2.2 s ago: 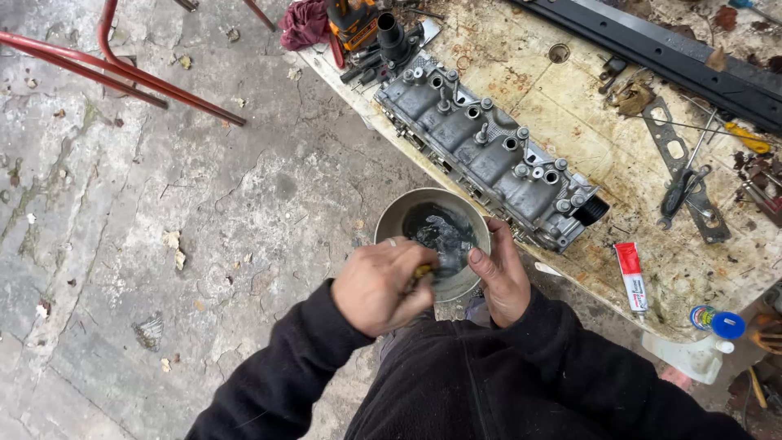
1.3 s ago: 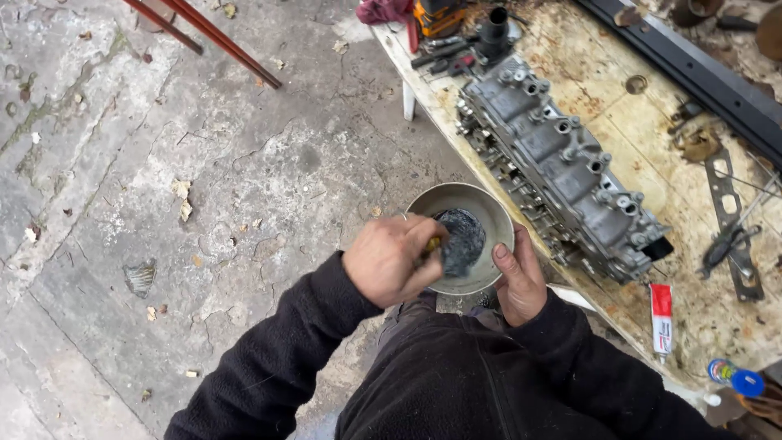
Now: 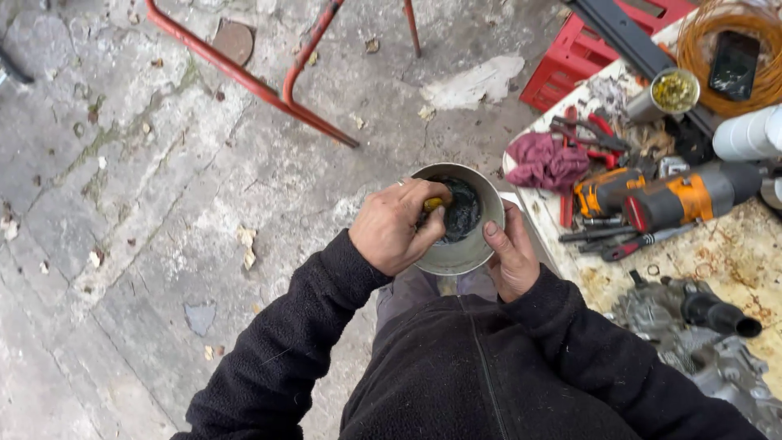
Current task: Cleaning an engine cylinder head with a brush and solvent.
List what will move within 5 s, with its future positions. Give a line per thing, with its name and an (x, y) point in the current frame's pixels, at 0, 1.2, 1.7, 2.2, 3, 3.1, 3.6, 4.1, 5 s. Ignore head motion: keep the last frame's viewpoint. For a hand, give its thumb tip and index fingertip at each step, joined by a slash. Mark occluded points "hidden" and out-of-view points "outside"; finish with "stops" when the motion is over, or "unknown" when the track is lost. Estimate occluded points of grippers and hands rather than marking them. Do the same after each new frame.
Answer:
round grey bowl: (452, 220) outside outside outside outside outside outside outside outside
yellow-handled brush: (436, 203) outside outside outside outside outside outside outside outside
left hand: (440, 215)/(442, 196) outside outside outside outside outside outside outside outside
right hand: (490, 224)/(487, 202) outside outside outside outside outside outside outside outside

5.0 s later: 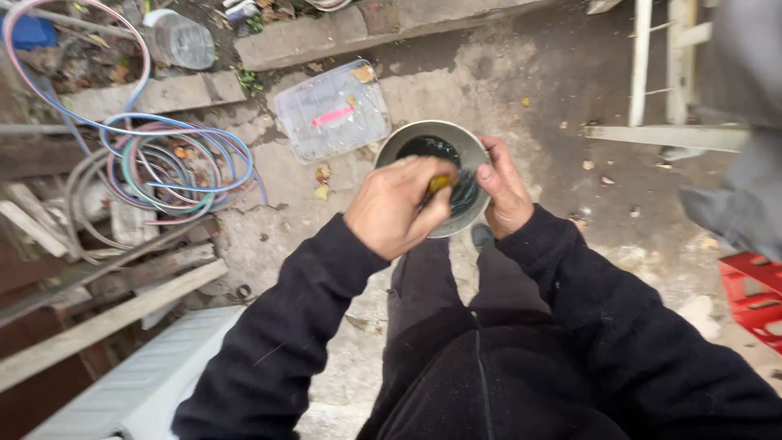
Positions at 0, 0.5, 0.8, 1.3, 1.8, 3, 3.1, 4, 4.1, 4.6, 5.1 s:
round grey bowl: (434, 177) outside outside outside outside outside outside outside outside outside outside
yellow-handled brush: (441, 183) outside outside outside outside outside outside outside outside outside outside
left hand: (446, 196)/(448, 177) outside outside outside outside outside outside outside outside outside outside
right hand: (486, 170)/(471, 139) outside outside outside outside outside outside outside outside outside outside

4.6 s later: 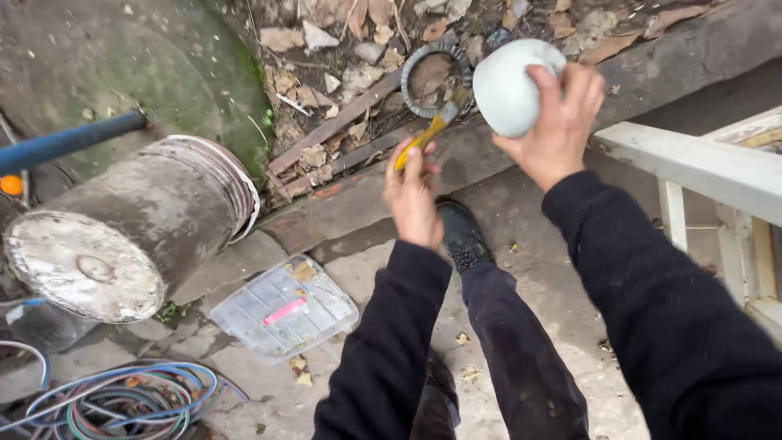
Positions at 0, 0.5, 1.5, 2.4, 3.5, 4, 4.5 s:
round grey bowl: (517, 87) (495, 388) outside outside outside outside outside
yellow-handled brush: (426, 136) outside outside outside outside outside outside
left hand: (414, 150)/(412, 137) outside outside outside outside outside outside
right hand: (499, 132)/(534, 70) (576, 425)/(519, 342) outside outside outside outside outside

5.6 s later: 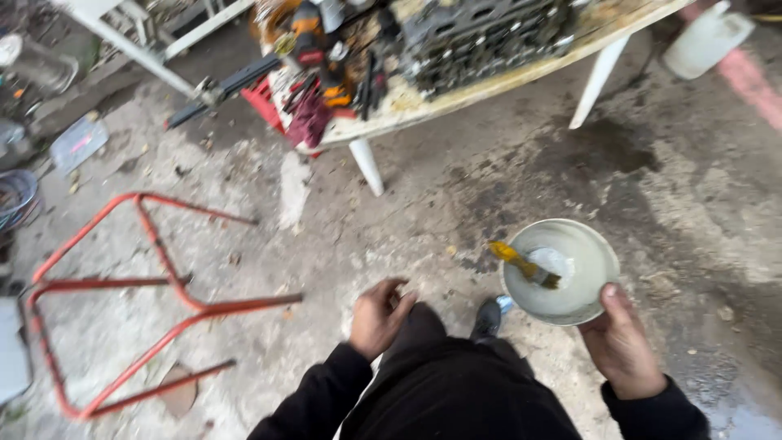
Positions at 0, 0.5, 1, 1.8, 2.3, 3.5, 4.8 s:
round grey bowl: (560, 271) (617, 205) (781, 166) outside outside outside outside
yellow-handled brush: (524, 265) (587, 191) (748, 151) outside outside outside outside
translucent plastic solvent jug: (706, 43) (706, 43) (706, 43) (706, 43) (706, 43) outside outside
left hand: (414, 297)/(405, 281) (424, 254)/(420, 247) (612, 169)/(604, 164) (755, 9)/(746, 12) (706, 25)/(700, 21) outside outside
right hand: (611, 284)/(586, 265) (675, 226)/(644, 213) outside outside outside outside outside

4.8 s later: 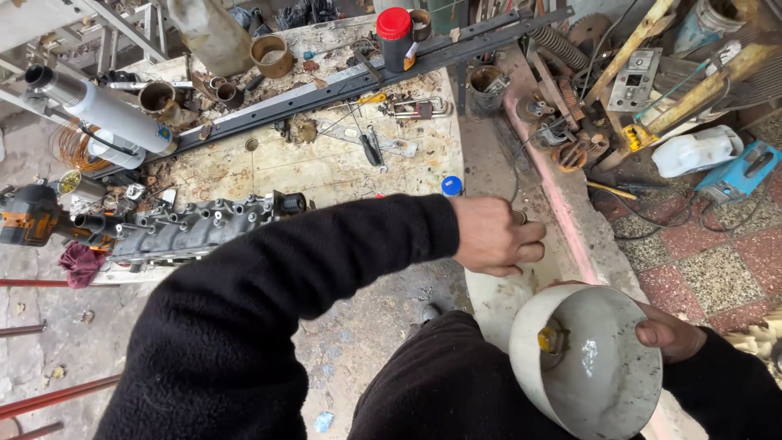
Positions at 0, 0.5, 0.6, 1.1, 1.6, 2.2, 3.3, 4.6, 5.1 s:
round grey bowl: (586, 362) (570, 354) (573, 344) (597, 303) (605, 286) (607, 284) (592, 280) (574, 276) (539, 236)
yellow-handled brush: (550, 341) (530, 339) (533, 333) (557, 299) (565, 287) (567, 283) (546, 273) (545, 247) (510, 199)
translucent plastic solvent jug: (511, 293) (497, 284) (500, 280) (511, 254) (516, 247) (517, 246) (510, 232) (522, 219) (457, 195)
small white jug cap: hidden hidden hidden (514, 210) (518, 202) (520, 194) (510, 178) (418, 191) (418, 191)
left hand: (514, 269)/(529, 245) (520, 267)/(513, 240) (505, 267)/(505, 237) (523, 235)/(498, 203) (523, 221)/(503, 189) (532, 217)/(504, 185) (521, 197)/(495, 173) (524, 269)/(507, 220) (461, 218)/(452, 188)
right hand: (644, 331)/(571, 305) (619, 321)/(548, 301) (621, 308)/(555, 295) (642, 258)/(556, 255) (648, 236)/(556, 245) (648, 235)/(570, 248) (628, 223)/(555, 236) (626, 242)/(574, 247) (602, 202)/(536, 204)

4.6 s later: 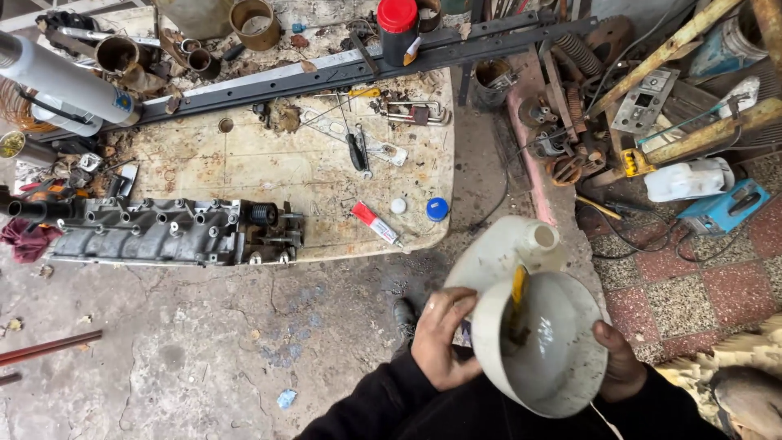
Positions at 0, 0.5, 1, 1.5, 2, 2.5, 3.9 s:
round grey bowl: (541, 343) (511, 326) (534, 245) (479, 254) (460, 261) (470, 255) (560, 282)
yellow-handled brush: (518, 306) (487, 280) (532, 220) (475, 230) (455, 238) (465, 229) (559, 264)
translucent plastic solvent jug: (501, 260) (433, 249) (402, 328) (367, 349) (360, 359) (368, 348) (452, 252)
left hand: (491, 356)/(481, 300) (432, 293)/(427, 261) (427, 339)/(426, 300) (432, 317)/(437, 278) (428, 303)/(416, 298) (435, 298)/(430, 283) (460, 263)/(449, 255)
right hand: (599, 325)/(547, 307) (582, 315)/(514, 282) (586, 250)/(555, 223) (520, 256)/(500, 227) (503, 259)/(479, 232) (513, 253)/(487, 229) (593, 283)/(573, 279)

